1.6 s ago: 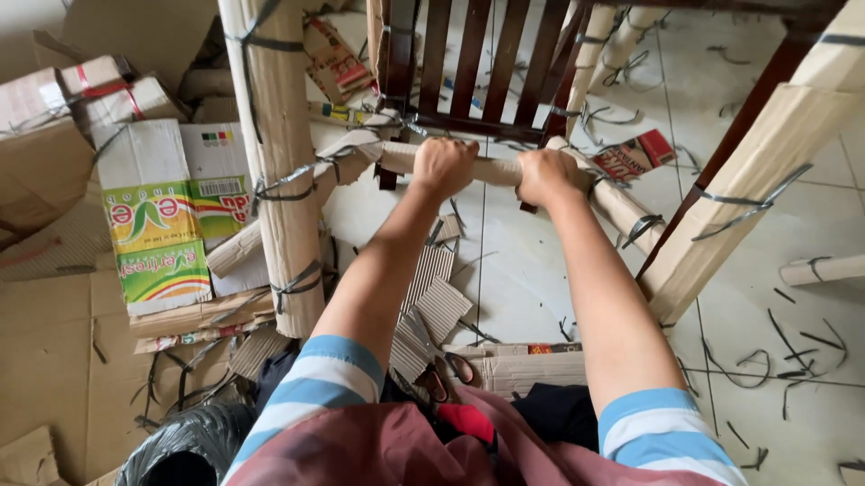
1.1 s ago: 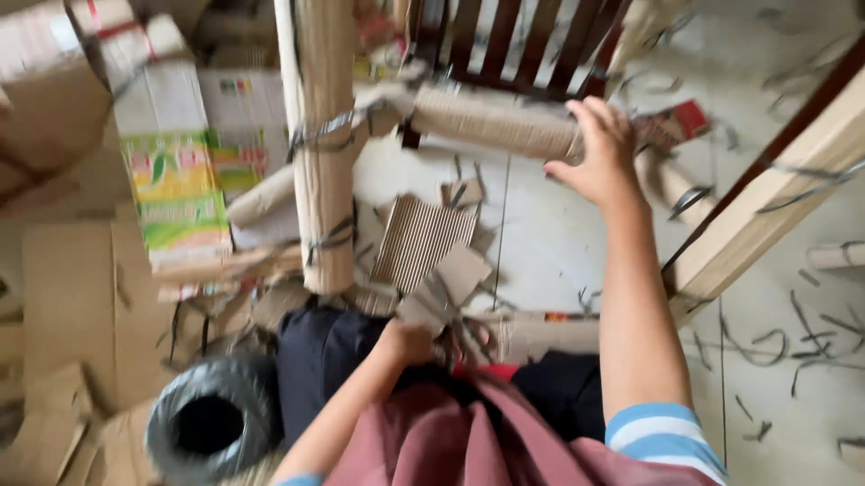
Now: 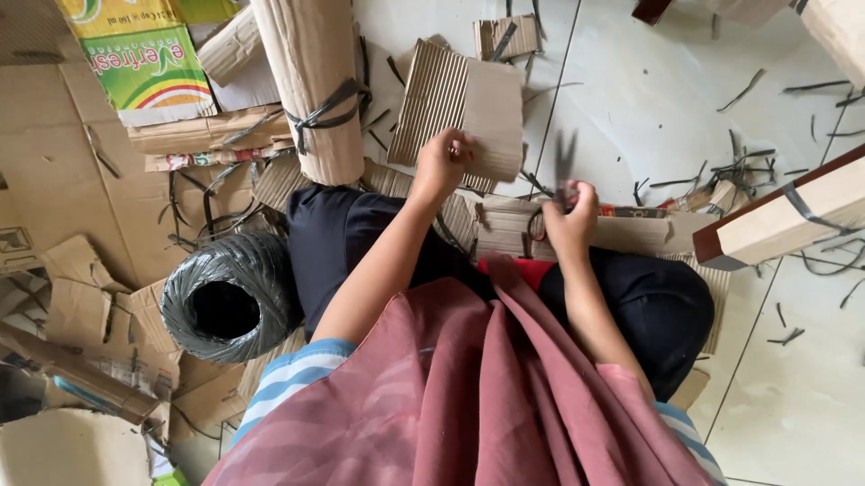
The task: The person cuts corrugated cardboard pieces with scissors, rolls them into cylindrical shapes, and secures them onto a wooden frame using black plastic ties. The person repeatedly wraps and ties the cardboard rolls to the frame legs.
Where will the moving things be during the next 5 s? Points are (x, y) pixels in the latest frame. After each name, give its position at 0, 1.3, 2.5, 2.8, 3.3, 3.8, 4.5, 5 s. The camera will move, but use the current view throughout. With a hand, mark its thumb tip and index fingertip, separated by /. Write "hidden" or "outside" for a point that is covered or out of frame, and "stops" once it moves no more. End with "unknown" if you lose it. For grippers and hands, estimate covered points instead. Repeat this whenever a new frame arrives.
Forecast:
cardboard wrapping sheet: (741, 9) (741, 9) (741, 9) (741, 9) (741, 9) outside outside outside
small corrugated cardboard piece: (492, 121) (459, 113) stops
black plastic tie: (535, 184) (565, 199) (685, 234) (616, 207) outside outside outside outside
left hand: (460, 153)/(470, 143) (508, 196)/(499, 200) (664, 289)/(649, 289) (609, 228)/(611, 222) outside outside (603, 14)/(606, 9) (584, 38)/(595, 27)
right hand: (549, 204)/(568, 181) (559, 243)/(561, 247) (695, 254)/(689, 259) (646, 173)/(653, 177) outside outside outside outside

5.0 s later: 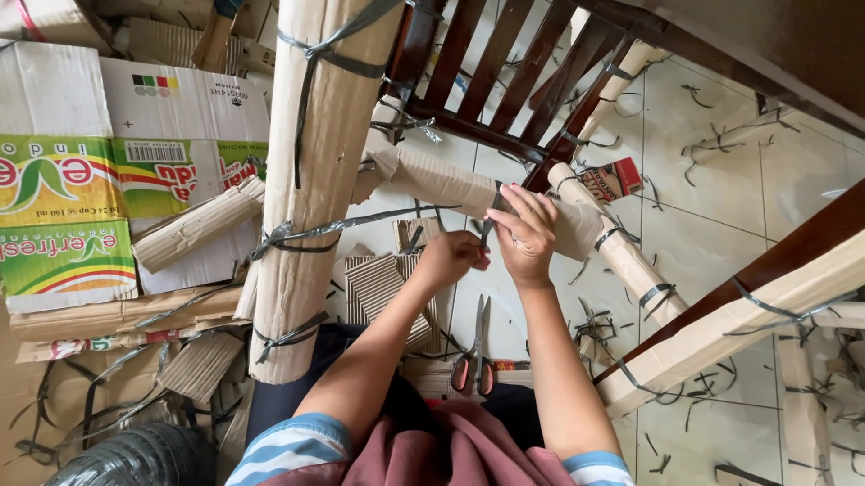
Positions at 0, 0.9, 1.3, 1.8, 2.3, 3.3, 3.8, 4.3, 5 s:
black plastic tie: (492, 216) (501, 201) (505, 191) (501, 196) (494, 200) (503, 199) (498, 198) (505, 204) (501, 196)
left hand: (481, 255)/(486, 247) (491, 210)/(498, 204) (495, 222)/(484, 178) (493, 219)/(496, 198) (498, 222)/(491, 213) (497, 209)/(497, 207) (499, 211)/(495, 207) (492, 223)/(489, 223) (498, 221)/(493, 221)
right hand: (488, 214)/(487, 215) (494, 221)/(499, 223) (503, 199)/(510, 197) (505, 212)/(510, 222) (506, 209)/(500, 219) (505, 206)/(497, 203) (504, 207)/(499, 199) (515, 190)/(513, 182) (494, 205)/(501, 190)

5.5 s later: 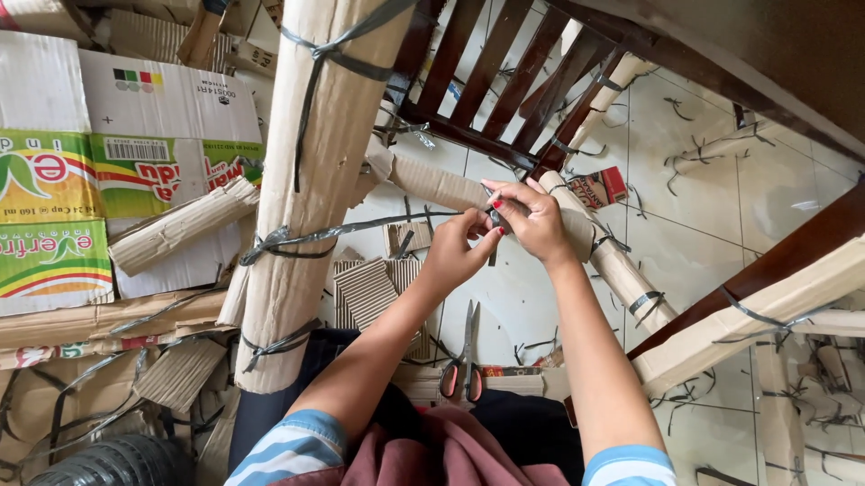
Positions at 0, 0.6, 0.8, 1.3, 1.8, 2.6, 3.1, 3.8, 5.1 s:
black plastic tie: (493, 220) (471, 209) (477, 222) (479, 229) (490, 227) (479, 207) (482, 213) (482, 209) (489, 201)
left hand: (502, 232)/(493, 232) (444, 205)/(436, 205) (457, 239)/(452, 236) (470, 255)/(464, 253) (488, 251)/(480, 246) (480, 262)/(472, 256) (482, 201)/(475, 186) (478, 193)/(484, 197) (479, 195)/(482, 197)
right hand: (491, 200)/(490, 204) (484, 201)/(484, 209) (487, 195)/(485, 204) (487, 202)/(489, 215) (490, 216)/(494, 227) (480, 166)/(475, 166) (471, 164)/(471, 161) (484, 219)/(484, 226) (495, 199)/(491, 196)

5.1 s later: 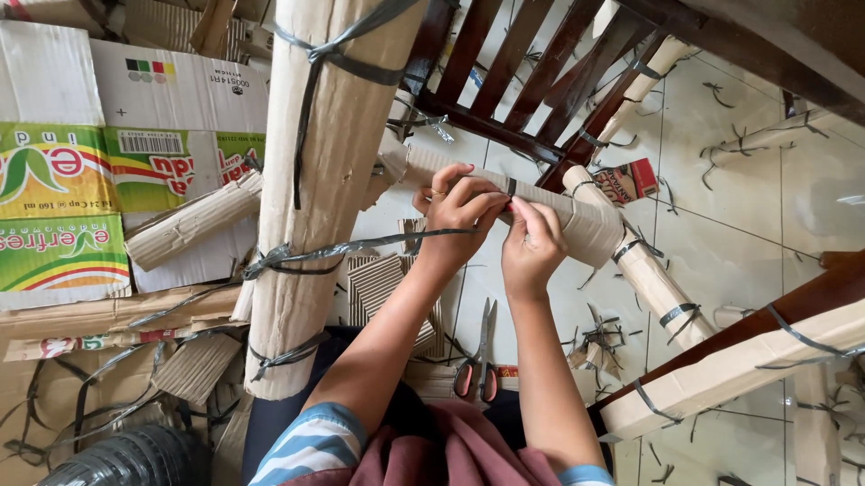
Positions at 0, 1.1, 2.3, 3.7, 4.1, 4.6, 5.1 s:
cardboard wrapping sheet: (508, 197) (510, 197) (530, 217) stops
red and black scissors: (481, 358) (481, 358) (492, 344) (487, 359) stops
small corrugated cardboard piece: (381, 288) (381, 288) (381, 288) (381, 288) (395, 298) (381, 329) (381, 329)
black plastic tie: (510, 198) (509, 203) (522, 223) stops
left hand: (500, 197)/(503, 199) (491, 207)/(485, 210) (456, 463)/(467, 443) (441, 390)/(440, 366) (437, 413)/(434, 414) (450, 393)/(445, 400) (477, 452)/(475, 434)
right hand: (517, 201)/(513, 197) (511, 213)/(510, 213) (464, 356)/(470, 347) (480, 373)/(498, 356) (422, 288)/(425, 280) (396, 319)/(389, 301) (537, 387)/(567, 354)

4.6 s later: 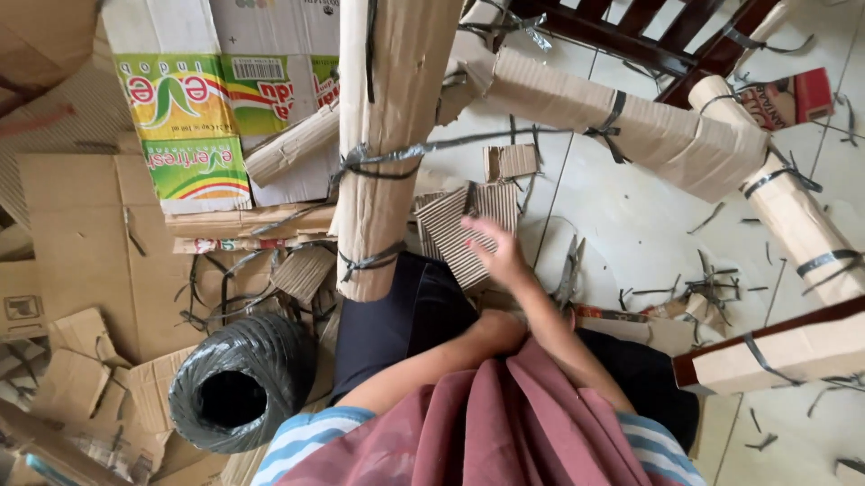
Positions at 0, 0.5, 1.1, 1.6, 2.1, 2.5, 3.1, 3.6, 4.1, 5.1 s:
black plastic tie: hidden (579, 300) (659, 444) (659, 484) (658, 465) (656, 445) (617, 425) (579, 376) (585, 317) (646, 239)
left hand: (519, 320)/(515, 326) (539, 373)/(539, 358) (653, 485)/(680, 464) (665, 473)/(670, 481) (666, 467)/(667, 468) (654, 446)/(657, 447) (621, 414)/(615, 403) (576, 346)/(574, 341) (554, 321)/(552, 300) (542, 283)/(525, 222)
right hand: (467, 240)/(461, 222) (606, 313)/(647, 281) (619, 418)/(688, 386) (667, 482)/(686, 466) (650, 458)/(671, 444) (661, 439)/(674, 440) (619, 400)/(631, 405) (591, 349)/(601, 356) (653, 289)/(663, 286) (704, 200)/(713, 199)

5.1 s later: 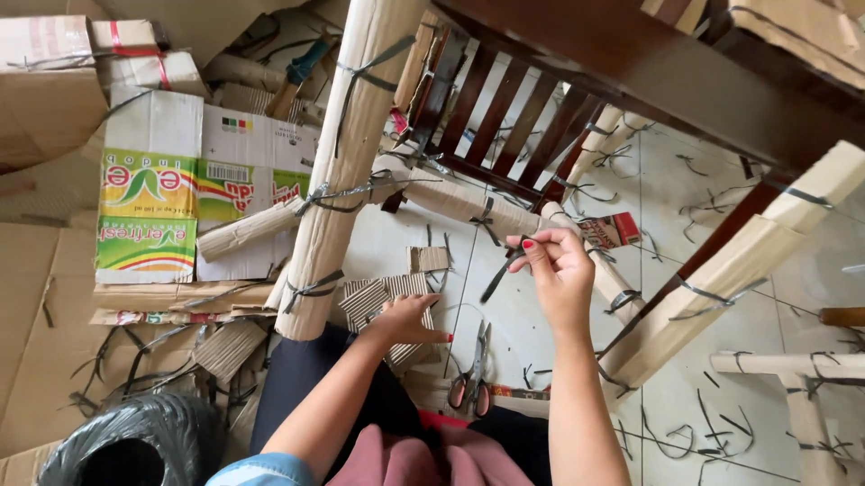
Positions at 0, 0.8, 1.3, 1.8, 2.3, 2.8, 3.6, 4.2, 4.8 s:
cardboard wrapping sheet: (487, 213) (487, 213) (487, 213) (487, 213) (500, 229) (500, 227) (514, 234) (497, 222) (491, 220)
black plastic tie: (504, 267) (451, 249) (497, 260) (462, 209) (425, 202) (437, 199) (430, 193) (425, 207) (429, 220)
left hand: (453, 340)/(438, 296) (429, 210)/(435, 215) (464, 342)/(455, 339) (447, 275)/(436, 248) (428, 218)/(438, 233) (429, 222)/(439, 235) (428, 216)/(430, 224) (408, 232)/(416, 235) (415, 228)/(421, 232)
right hand: (528, 239)/(534, 241) (490, 261)/(494, 262) (533, 196)/(519, 207) (471, 163)/(463, 174) (414, 187)/(431, 156) (415, 191)/(425, 178) (413, 197)/(432, 202) (430, 203)/(421, 183) (425, 195)/(421, 193)

